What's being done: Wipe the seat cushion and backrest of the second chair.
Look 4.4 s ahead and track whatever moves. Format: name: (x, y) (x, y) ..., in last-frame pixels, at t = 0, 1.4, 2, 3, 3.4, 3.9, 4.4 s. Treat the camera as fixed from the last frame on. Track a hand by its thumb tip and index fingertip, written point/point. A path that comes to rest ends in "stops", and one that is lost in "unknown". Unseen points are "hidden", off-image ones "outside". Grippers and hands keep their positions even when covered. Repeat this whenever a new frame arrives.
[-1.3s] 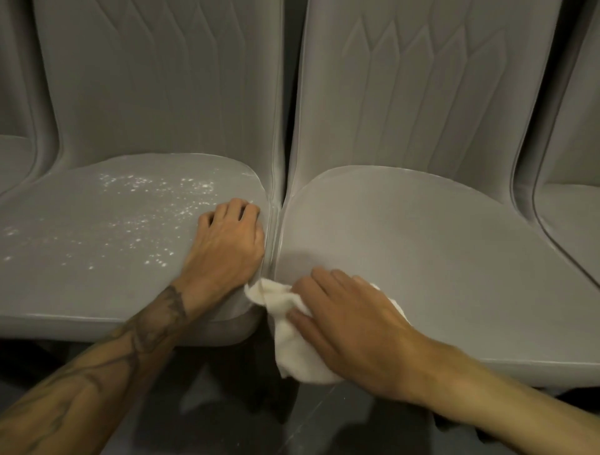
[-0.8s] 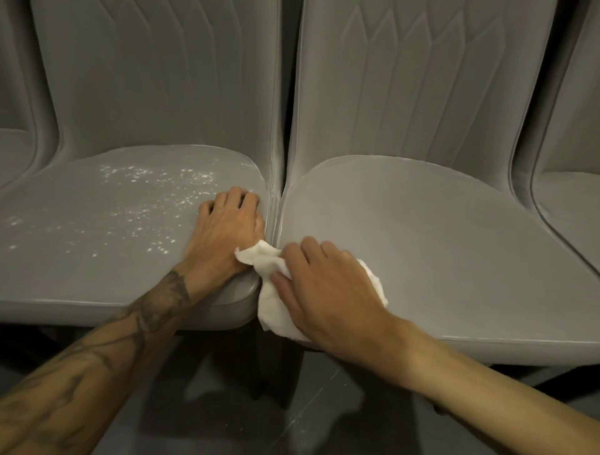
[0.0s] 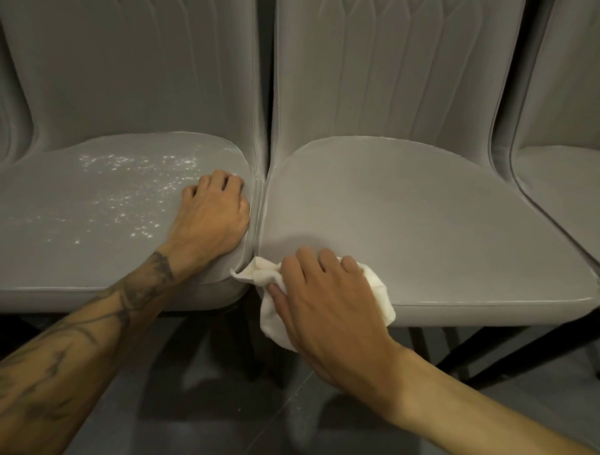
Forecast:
white cleaning cloth: (300, 300) (393, 303) (515, 300) (547, 276) (345, 296) (286, 288) (272, 277)
left hand: (241, 196)/(238, 188) (268, 198)/(263, 198) (269, 196)/(265, 197) (266, 198)/(263, 196) (262, 200)/(262, 197) (250, 189)/(258, 187) (239, 173)/(254, 178)
right hand: (279, 283)/(296, 287) (370, 278)/(382, 286) (500, 273)/(504, 281) (535, 244)/(548, 269) (329, 276)/(347, 287) (264, 270)/(280, 280) (245, 247)/(265, 256)

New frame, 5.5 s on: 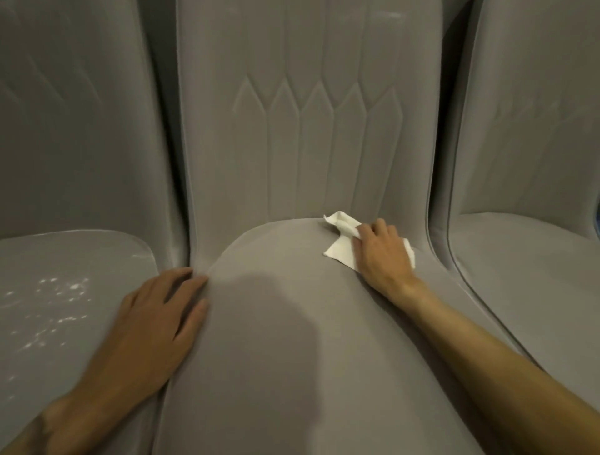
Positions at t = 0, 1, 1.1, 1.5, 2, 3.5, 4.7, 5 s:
white cleaning cloth: (361, 244) (328, 230) (304, 232) (290, 234) (259, 247) (235, 282) (291, 251) (331, 232)
left hand: (204, 302)/(205, 283) (201, 303)/(203, 283) (201, 303)/(203, 282) (199, 302)/(204, 283) (197, 302)/(203, 284) (184, 302)/(189, 288) (202, 285)/(201, 274) (205, 253)/(200, 235)
right hand: (360, 235)/(363, 233) (322, 220)/(328, 223) (303, 225)/(305, 224) (288, 225)/(288, 224) (253, 234)/(257, 236) (226, 268)/(217, 263) (283, 240)/(282, 232) (331, 215)/(332, 214)

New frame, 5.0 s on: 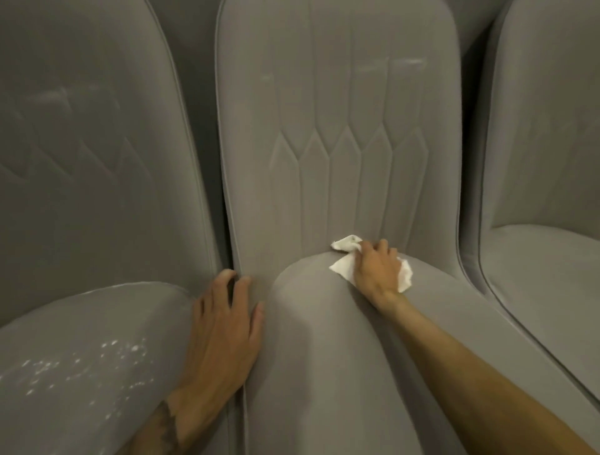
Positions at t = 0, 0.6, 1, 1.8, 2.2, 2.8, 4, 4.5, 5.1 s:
white cleaning cloth: (364, 264) (377, 163) (408, 152) (422, 84) (424, 67) (424, 66) (423, 93) (430, 148) (423, 136)
left hand: (257, 307)/(247, 287) (252, 160)/(223, 124) (249, 159)/(223, 120) (249, 160)/(224, 121) (249, 161)/(225, 122) (250, 159)/(225, 121) (251, 159)/(224, 120) (251, 162)/(225, 122) (249, 166)/(225, 124)
right hand: (363, 248)/(362, 245) (386, 144)/(383, 139) (403, 140)/(409, 121) (421, 66)/(429, 60) (426, 41)/(436, 44) (427, 35)/(441, 32) (415, 72)/(426, 67) (420, 134)/(426, 127) (412, 125)/(417, 118)

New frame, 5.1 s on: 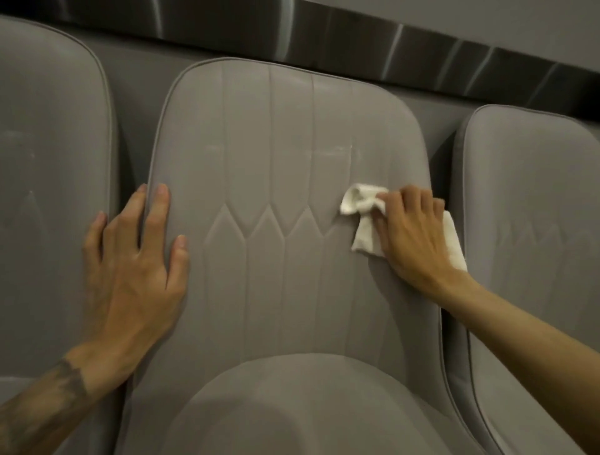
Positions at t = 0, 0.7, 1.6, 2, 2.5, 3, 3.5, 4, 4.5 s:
white cleaning cloth: (392, 225) (376, 318) (343, 183) (322, 187) (308, 267) (298, 300) (296, 295) (289, 208) (275, 169)
left hand: (175, 237)/(152, 185) (172, 260)/(152, 208) stops
right hand: (379, 212)/(385, 206) (355, 322)/(347, 308) (331, 168)/(339, 165) (312, 174)/(318, 167) (295, 260)/(292, 249) (282, 294)/(282, 282) (283, 296)/(278, 280) (274, 192)/(282, 182) (258, 150)/(271, 143)

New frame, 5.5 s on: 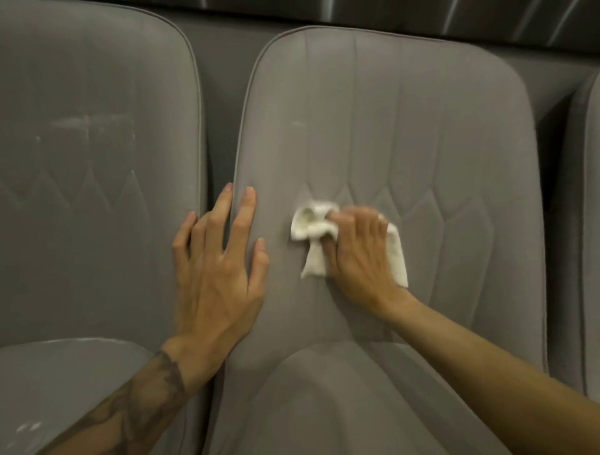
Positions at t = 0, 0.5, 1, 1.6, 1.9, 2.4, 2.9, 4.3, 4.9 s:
white cleaning cloth: (337, 244) (327, 276) (306, 99) (267, 145) (291, 99) (303, 258) (305, 320) (247, 156) (224, 293)
left hand: (255, 240)/(241, 189) (253, 241)/(241, 189) (245, 240)/(243, 190) (233, 248)/(234, 205) (232, 247)/(234, 205) (232, 247)/(233, 204) (232, 247)/(234, 204) (181, 368)/(191, 318) outside/(143, 450)
right hand: (325, 229)/(328, 218) (315, 267)/(314, 255) (299, 57)/(314, 63) (249, 128)/(259, 120) (280, 80)/(292, 80) (290, 245)/(294, 234) (288, 310)/(287, 294) (231, 134)/(252, 127) (216, 286)/(229, 279)

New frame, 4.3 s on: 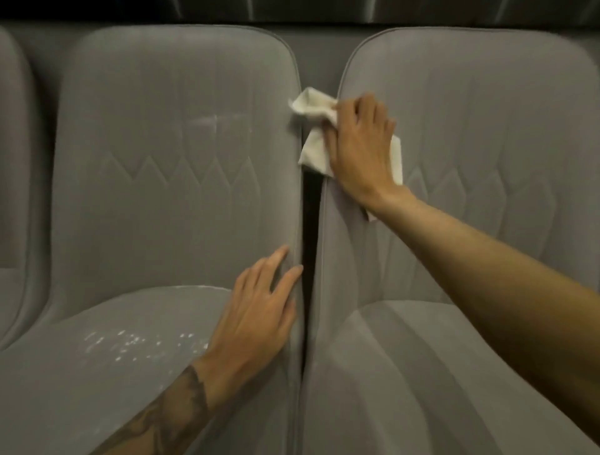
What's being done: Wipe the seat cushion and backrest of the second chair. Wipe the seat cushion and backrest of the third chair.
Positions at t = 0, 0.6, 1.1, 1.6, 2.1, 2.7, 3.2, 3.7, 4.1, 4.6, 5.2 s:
white cleaning cloth: (337, 143) (319, 250) (310, 415) outside outside (236, 386) (233, 352) (215, 336) (195, 340) (214, 335) (226, 328)
left hand: (289, 303)/(293, 268) (264, 361)/(266, 355) (260, 356)/(270, 344) (243, 384)/(250, 382) (234, 396)/(238, 398) (149, 354)/(166, 339) (66, 345)/(115, 325) (57, 343)/(91, 331) (50, 348)/(87, 330) (57, 356)/(88, 326) (45, 358)/(89, 329)
right hand: (328, 125)/(341, 118) (314, 244)/(322, 239) (294, 406)/(307, 410) outside outside (215, 367)/(227, 368) (214, 339)/(239, 329) (205, 328)/(224, 323) (181, 335)/(196, 334) (200, 332)/(217, 327) (207, 321)/(226, 320)

